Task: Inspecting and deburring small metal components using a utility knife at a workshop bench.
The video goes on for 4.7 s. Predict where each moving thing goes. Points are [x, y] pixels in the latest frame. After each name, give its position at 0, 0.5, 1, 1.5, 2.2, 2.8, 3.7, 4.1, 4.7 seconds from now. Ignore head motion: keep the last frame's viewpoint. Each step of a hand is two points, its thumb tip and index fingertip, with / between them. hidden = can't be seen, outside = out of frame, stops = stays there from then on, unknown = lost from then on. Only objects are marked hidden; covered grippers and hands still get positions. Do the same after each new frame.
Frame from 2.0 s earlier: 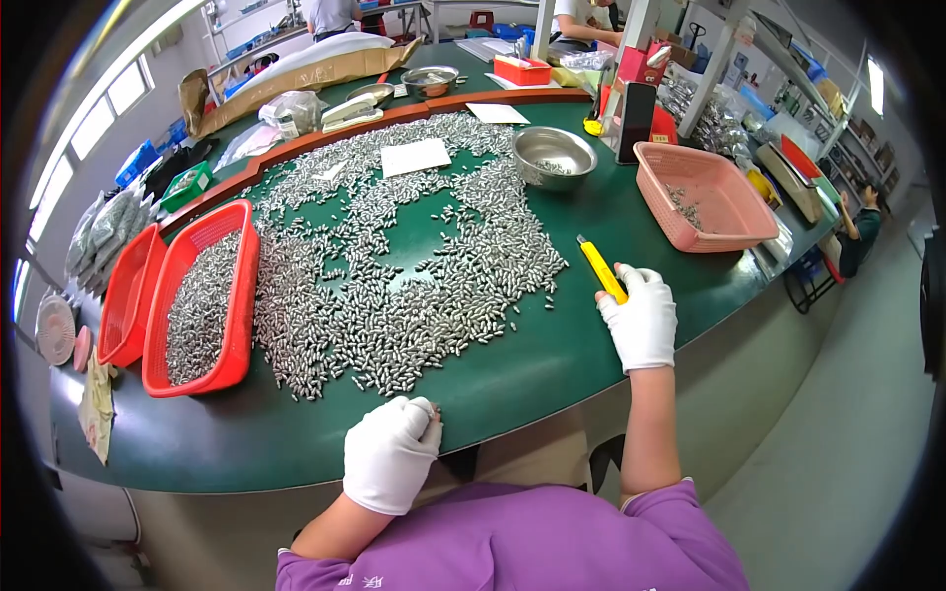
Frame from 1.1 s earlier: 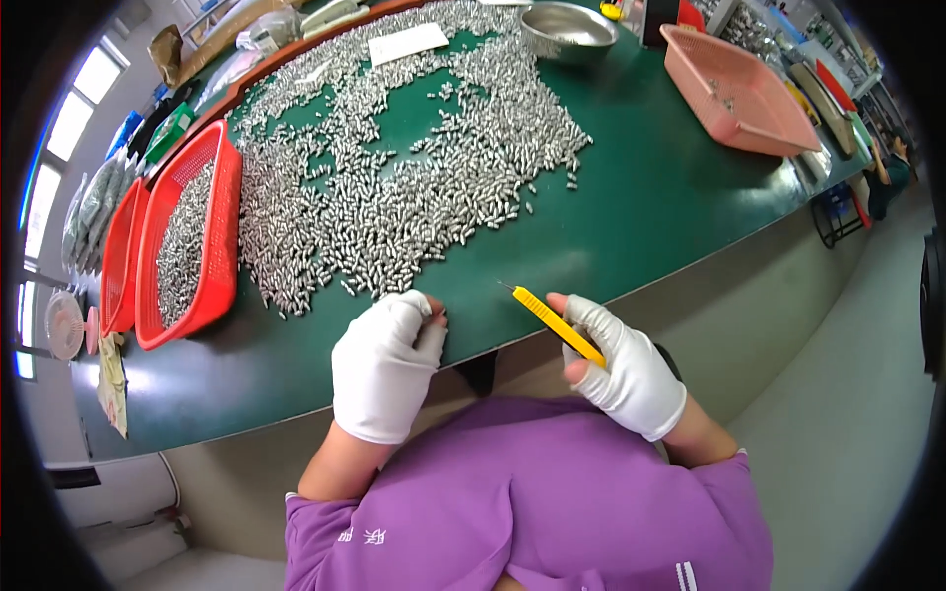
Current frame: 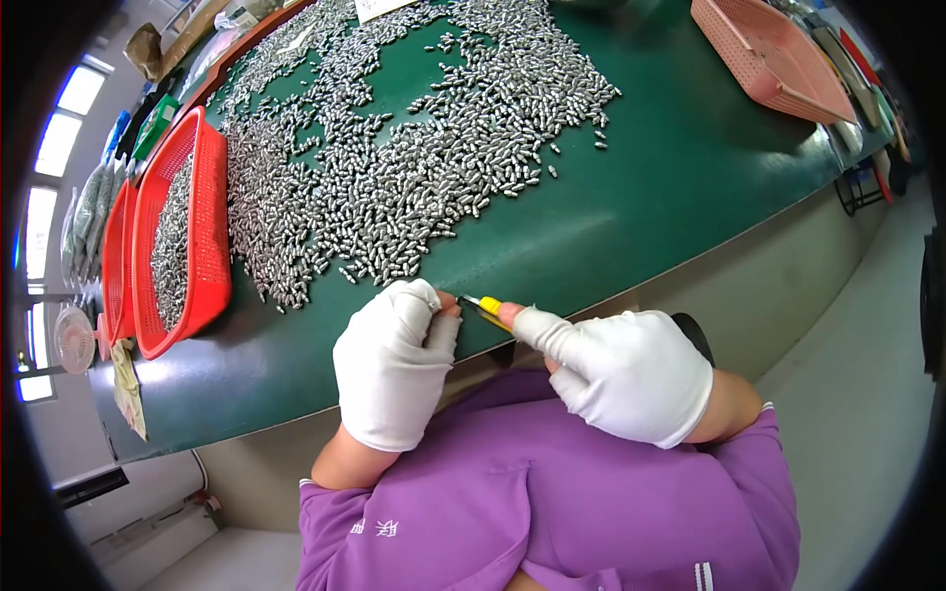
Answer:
yellow utility knife: [494, 312] [662, 104] [662, 113] stops
handful of small metal parts: hidden hidden [380, 280] [375, 283] [384, 292] [398, 294] stops
left hand: [447, 313]/[437, 308] [413, 289]/[407, 289] [374, 289]/[366, 276] [372, 296]/[384, 255] [371, 279]/[399, 283] [389, 293]/[408, 271] [384, 287]/[402, 287] [399, 295]/[408, 276] [383, 282]/[419, 299]
right hand: [569, 359]/[512, 304] [693, 177]/[677, 105] [482, 245]/[484, 236] [455, 249]/[457, 237] [479, 219]/[478, 204] [445, 267]/[449, 251] [468, 236]/[473, 221] [447, 274]/[448, 255] [467, 231]/[457, 210]

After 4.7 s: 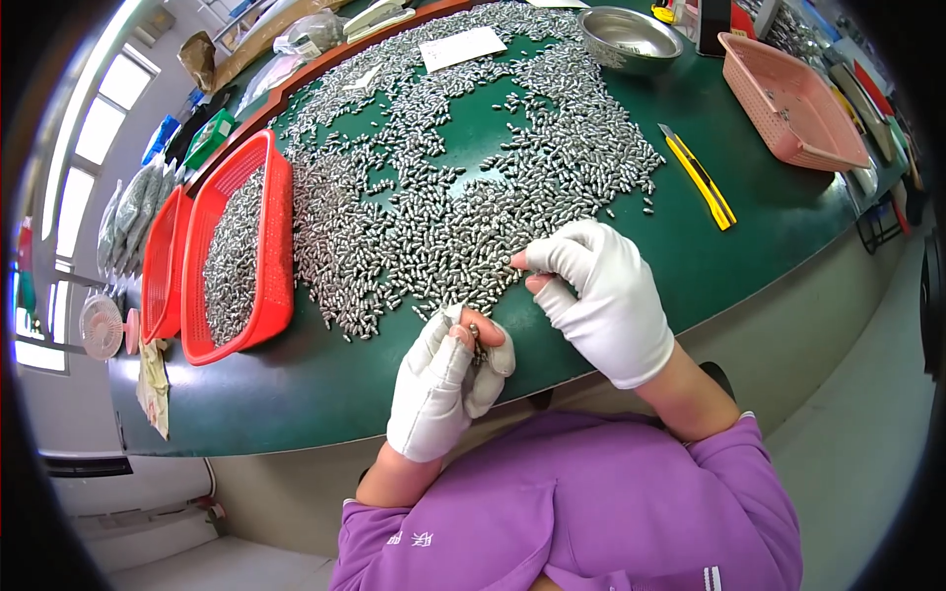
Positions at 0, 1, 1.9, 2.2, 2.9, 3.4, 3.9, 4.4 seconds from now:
handful of small metal parts: [475, 335] [475, 330] [450, 329] [445, 335] [449, 346] [483, 334] [469, 327] [461, 327]
left hand: [460, 321]/[489, 339] [462, 319]/[488, 322] [430, 308]/[453, 317] [438, 336]/[443, 312] [436, 330]/[463, 320] [477, 323]/[495, 322] [462, 308]/[483, 314] [455, 306]/[476, 311]
right hand: [534, 282]/[528, 263] [511, 335]/[517, 326] [732, 148]/[751, 147] [539, 290]/[543, 268] [536, 295]/[531, 286] [531, 308]/[536, 295] [537, 316]/[520, 293] [530, 327]/[518, 311]

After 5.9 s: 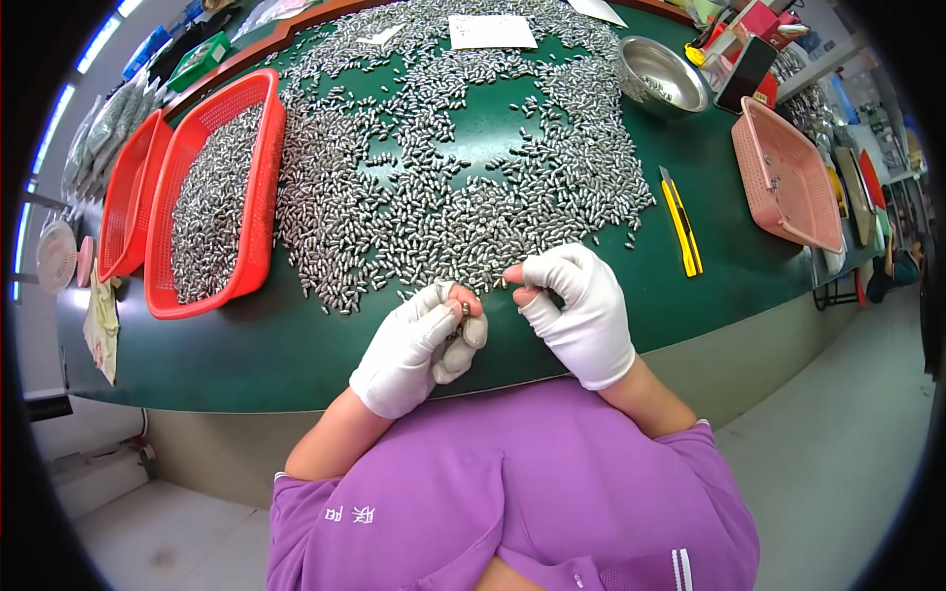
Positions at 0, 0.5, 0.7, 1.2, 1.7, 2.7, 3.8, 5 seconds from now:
handful of small metal parts: [463, 310] [463, 315] [458, 317] [466, 322] [478, 329] [472, 322] stops
left hand: [458, 299]/[472, 310] [459, 308]/[465, 308] [455, 308]/[465, 304] [461, 309]/[471, 314] [479, 320]/[482, 325] [468, 319]/[480, 310] stops
right hand: [516, 293]/[515, 277] [518, 294]/[515, 282] [518, 305]/[520, 295] [518, 315]/[521, 306] [492, 331]/[497, 318] [524, 305]/[525, 295] [504, 330]/[500, 313] [534, 297]/[536, 285]

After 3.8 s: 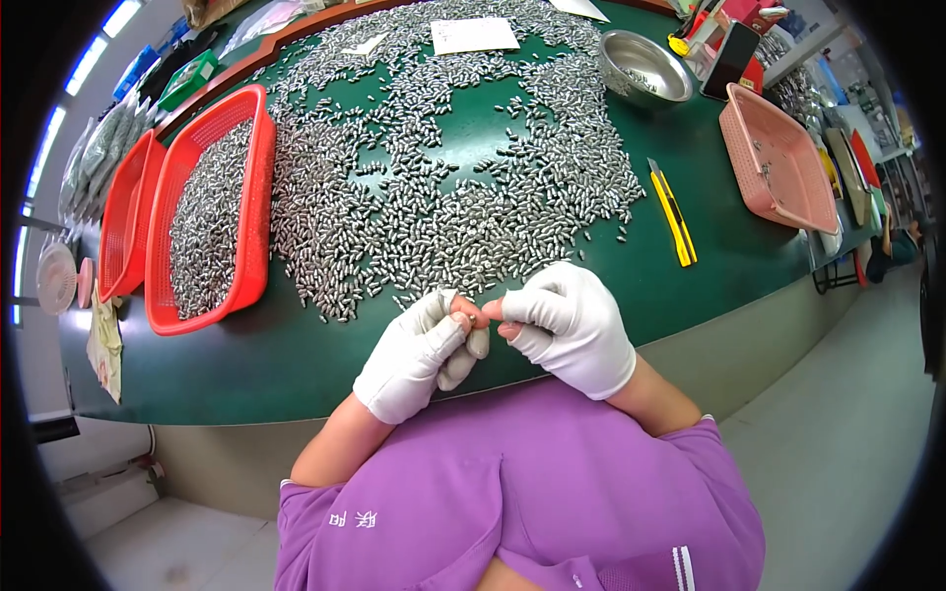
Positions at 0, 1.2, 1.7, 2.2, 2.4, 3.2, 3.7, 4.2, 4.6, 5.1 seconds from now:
right hand: [501, 330]/[495, 313] [530, 296]/[531, 284] [530, 299]/[527, 290] [498, 328]/[499, 309] [497, 331]/[485, 312] [512, 301]/[502, 286] [511, 301]/[519, 291] [569, 265]/[568, 265] [528, 295]/[526, 279] [529, 290]/[532, 282]

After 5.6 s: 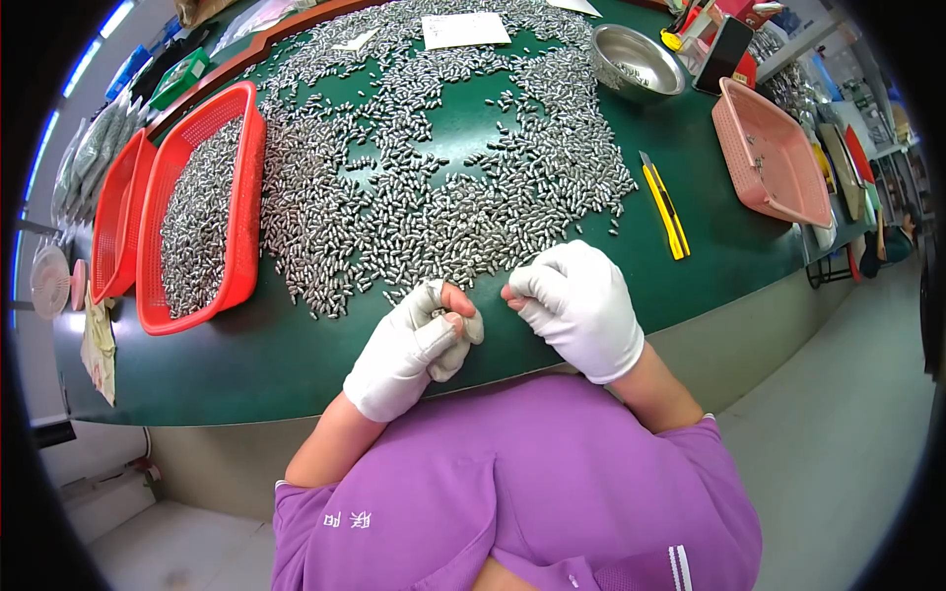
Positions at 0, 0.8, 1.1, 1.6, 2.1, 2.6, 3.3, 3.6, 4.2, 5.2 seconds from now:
handful of small metal parts: [455, 321] [461, 319] [441, 323] [438, 326] [461, 317] [458, 311] [442, 314] [443, 311] [220, 242] hidden
small silver metal part: hidden hidden hidden hidden hidden hidden [474, 314] [472, 311] hidden [433, 345]
left hand: [457, 317]/[463, 310] [459, 311]/[462, 317] [468, 323]/[463, 324] [474, 326]/[461, 326] [466, 314]/[462, 319] [460, 305]/[464, 314] [470, 310]/[468, 310] [469, 304]/[466, 312] [218, 224]/[226, 219] [419, 343]/[410, 352]
right hand: [514, 298]/[519, 292] [475, 329]/[478, 310] [476, 324]/[488, 315] [476, 321]/[493, 315] [563, 223]/[576, 225] [563, 209]/[595, 174] [481, 311]/[483, 294] [479, 319]/[480, 301] [493, 287]/[495, 270] [662, 210]/[676, 205]

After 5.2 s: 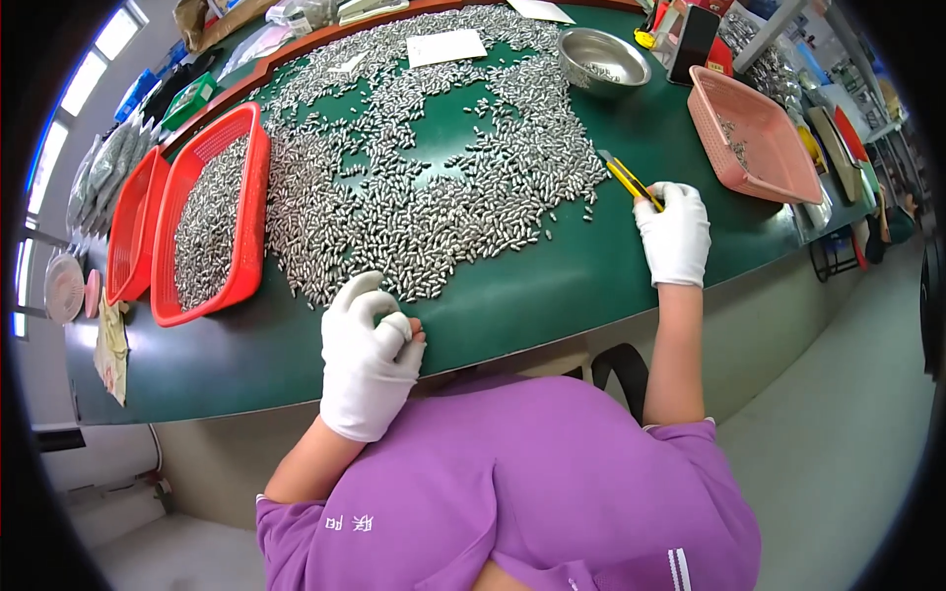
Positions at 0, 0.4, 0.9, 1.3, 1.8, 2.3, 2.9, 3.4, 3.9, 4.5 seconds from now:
yellow utility knife: [633, 183] [552, 310] [455, 345] [450, 344] [450, 344] [447, 341] [505, 293] [467, 321] [460, 336] [489, 318]
left hand: [406, 332]/[396, 337] [408, 338]/[404, 334] [410, 337]/[404, 335] [410, 337]/[403, 337] [412, 340]/[405, 338] [414, 338]/[407, 336] [336, 321]/[329, 311] [317, 317]/[308, 302] stops
right hand: [640, 199]/[655, 193] [560, 335]/[573, 305] [507, 375]/[468, 341] [501, 375]/[462, 341] [513, 374]/[464, 341] [509, 375]/[461, 337] [498, 305]/[519, 297] [486, 326]/[472, 298] [480, 343]/[465, 304] [504, 325]/[486, 292]

